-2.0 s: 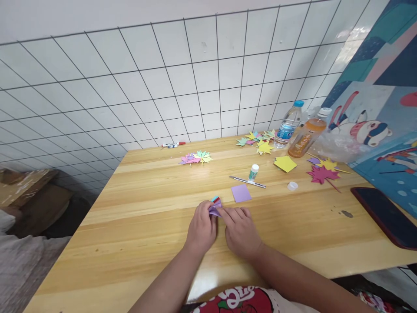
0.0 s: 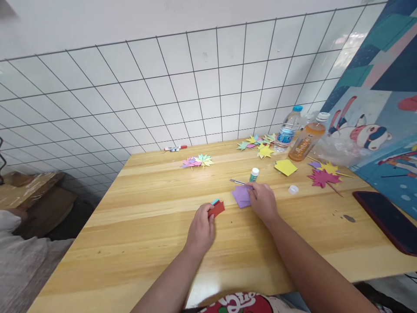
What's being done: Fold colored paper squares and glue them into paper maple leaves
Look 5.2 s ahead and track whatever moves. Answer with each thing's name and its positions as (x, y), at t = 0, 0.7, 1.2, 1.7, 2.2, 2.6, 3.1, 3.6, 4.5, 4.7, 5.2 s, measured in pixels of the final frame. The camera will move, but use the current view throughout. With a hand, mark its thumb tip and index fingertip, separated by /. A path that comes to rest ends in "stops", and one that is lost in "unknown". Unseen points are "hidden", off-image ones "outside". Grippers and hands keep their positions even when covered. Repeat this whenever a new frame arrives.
left hand: (211, 215)/(215, 209) (213, 216)/(214, 208) (214, 216)/(214, 208) (213, 214)/(215, 212) (216, 217)/(217, 216) (215, 218)/(218, 213) (217, 220)/(220, 215) (215, 218)/(218, 213) (216, 221)/(221, 219) (216, 221)/(220, 216) (217, 221)/(216, 209)
right hand: (249, 190)/(245, 185) (227, 210)/(223, 208) (224, 214)/(221, 214) (238, 198)/(235, 197) (232, 204)/(227, 205) (228, 213)/(225, 201) (229, 208)/(223, 205) (230, 208)/(227, 208) (230, 209)/(223, 211) (230, 209)/(227, 210) (233, 220)/(220, 199)

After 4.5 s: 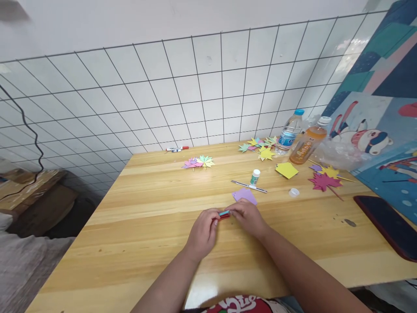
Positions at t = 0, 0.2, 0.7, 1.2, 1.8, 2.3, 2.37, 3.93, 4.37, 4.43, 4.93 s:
stack of red and blue paper squares: (223, 214) (224, 214) (220, 216) (218, 214) (220, 214) (215, 212) (215, 213) (288, 167) stops
left hand: (217, 222)/(222, 220) (217, 222)/(221, 217) (218, 222)/(217, 209) (217, 220)/(216, 209) (216, 219)/(219, 213) (217, 218)/(216, 206) (217, 218)/(215, 206) (218, 220)/(219, 213) (218, 219)/(220, 213) (217, 219)/(220, 213) (216, 212)/(218, 219)
right hand: (231, 211)/(224, 212) (231, 210)/(228, 211) (234, 222)/(221, 200) (228, 218)/(219, 200) (248, 195)/(245, 191) (232, 223)/(214, 206) (232, 223)/(215, 204) (293, 163)/(294, 168) unknown

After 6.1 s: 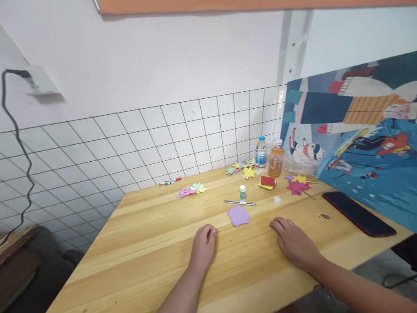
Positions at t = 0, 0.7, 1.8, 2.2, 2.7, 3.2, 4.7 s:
stack of purple paper squares: (238, 216) (236, 215) (221, 211) (215, 207) (214, 208) (218, 209) (222, 212)
left hand: (215, 228)/(216, 236) (212, 230)/(213, 239) (218, 212)/(220, 211) (214, 209)/(212, 201) (213, 210)/(216, 208) (212, 207)/(216, 202) (203, 220)/(206, 226)
right hand: (283, 234)/(270, 227) (238, 215)/(243, 208) (221, 217)/(220, 210) (222, 212)/(219, 196) (223, 209)/(217, 205) (223, 207)/(217, 205) (226, 214)/(226, 219)

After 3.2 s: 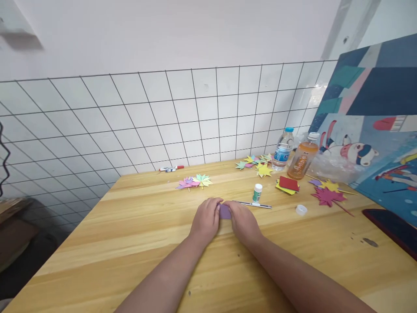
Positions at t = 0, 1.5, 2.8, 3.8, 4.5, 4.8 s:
stack of purple paper squares: (225, 211) (229, 215) (232, 208) stops
purple paper square: hidden (229, 209) (220, 227) stops
left hand: (218, 207)/(223, 202) (205, 223)/(208, 230) (220, 234)/(222, 239) (218, 232)/(217, 239) (220, 230)/(216, 238) (220, 231)/(217, 243)
right hand: (231, 209)/(223, 204) (234, 217)/(233, 223) (222, 229)/(222, 232) (223, 224)/(220, 227) stops

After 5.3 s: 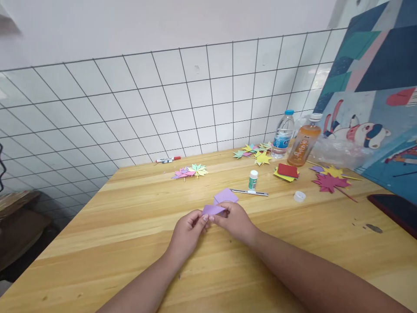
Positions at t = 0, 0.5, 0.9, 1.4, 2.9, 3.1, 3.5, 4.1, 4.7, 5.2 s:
left hand: (208, 215)/(208, 224) (205, 214)/(202, 226) (205, 215)/(202, 224) (208, 215)/(207, 222) (206, 215)/(213, 216) (206, 215)/(211, 213) (207, 217)/(209, 210) (209, 215)/(211, 219) (214, 217)/(213, 220) (213, 215)/(214, 221)
right hand: (209, 217)/(213, 214) (215, 207)/(220, 215) (219, 200)/(214, 209) (216, 208)/(218, 213) (217, 216)/(212, 218) (215, 220)/(211, 223) (210, 223)/(209, 220) (216, 208)/(217, 208) stops

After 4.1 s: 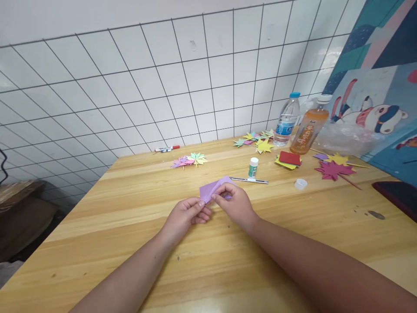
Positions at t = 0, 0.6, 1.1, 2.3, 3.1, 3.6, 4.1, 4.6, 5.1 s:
purple paper square: (208, 192) (209, 193) (209, 192) (208, 196) (206, 197) (205, 199) stops
right hand: (214, 195)/(215, 196) (215, 195)/(216, 197) (215, 195)/(217, 197) (213, 198)/(214, 201) (211, 194)/(209, 205) (210, 199)/(216, 206) (210, 199)/(213, 207) (207, 204)/(217, 208) (210, 202)/(209, 203)

